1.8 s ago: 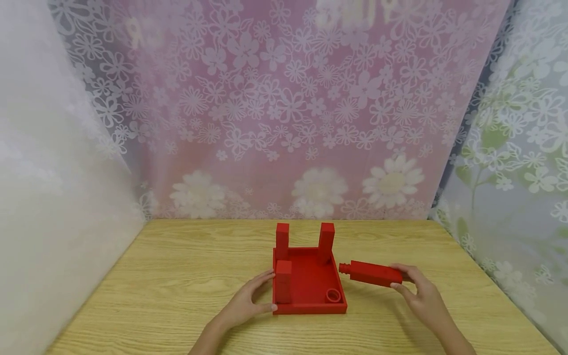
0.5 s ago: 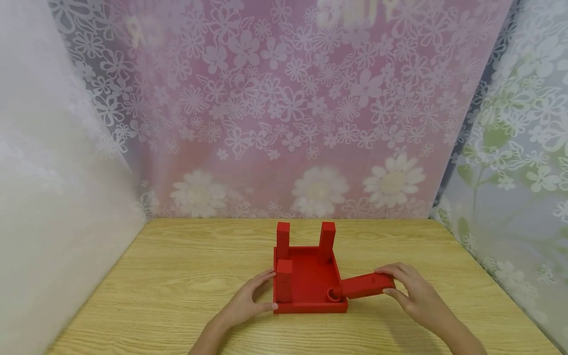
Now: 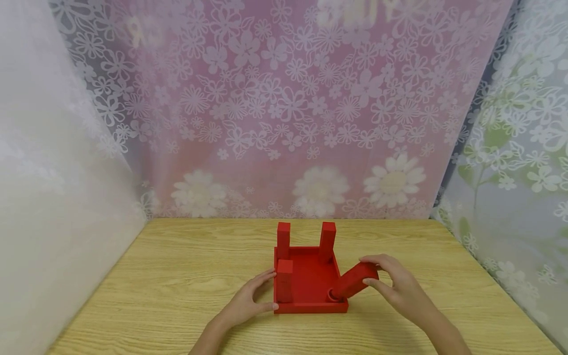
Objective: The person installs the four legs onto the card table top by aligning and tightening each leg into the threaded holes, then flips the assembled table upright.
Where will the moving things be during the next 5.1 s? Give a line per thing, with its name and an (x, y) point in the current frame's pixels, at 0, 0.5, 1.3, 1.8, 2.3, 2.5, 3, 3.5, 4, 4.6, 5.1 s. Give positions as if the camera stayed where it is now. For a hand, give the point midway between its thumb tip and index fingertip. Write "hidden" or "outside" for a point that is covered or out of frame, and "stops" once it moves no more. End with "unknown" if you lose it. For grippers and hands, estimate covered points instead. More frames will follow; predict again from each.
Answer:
red table leg: (354, 280) (344, 281) (340, 279) stops
right hand: (367, 272) (349, 271) (347, 260) (344, 261) (342, 260) (347, 259) (344, 259) (348, 257) (342, 260) stops

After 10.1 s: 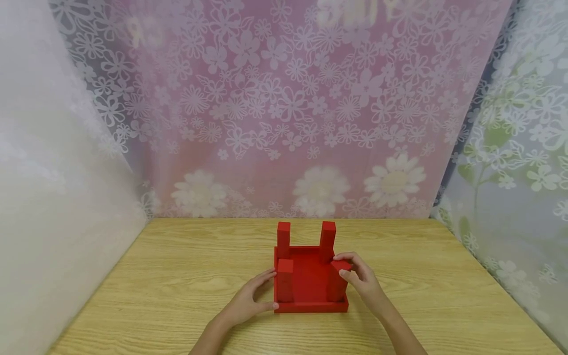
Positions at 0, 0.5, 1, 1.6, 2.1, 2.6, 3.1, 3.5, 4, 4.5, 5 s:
right hand: (343, 264) (342, 262) (342, 260) (343, 262) (342, 263) (341, 262) (340, 262) (344, 263) (344, 279) (335, 288) (335, 291)

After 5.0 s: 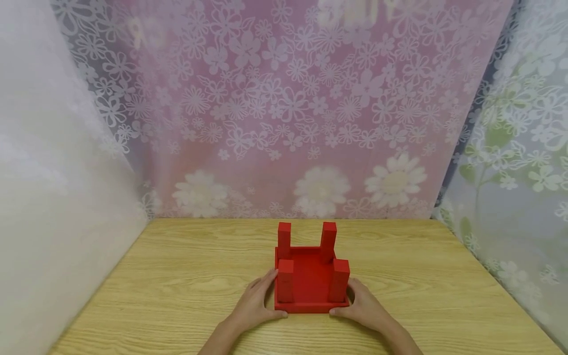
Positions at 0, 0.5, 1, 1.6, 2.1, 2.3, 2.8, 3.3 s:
red table leg: (339, 281) (337, 270) (337, 264) (335, 251) (335, 243) (336, 244) (335, 228) hidden
red square table top with legs: (311, 280) (310, 275) (310, 272) (309, 270) (310, 272) (310, 273) (312, 264) hidden
left hand: (289, 289) (289, 282) (288, 275) (281, 274) (279, 270) (279, 269) (283, 264) unknown
right hand: (335, 291) (340, 283) (341, 282) (346, 276) (345, 271) (346, 272) (348, 265) unknown

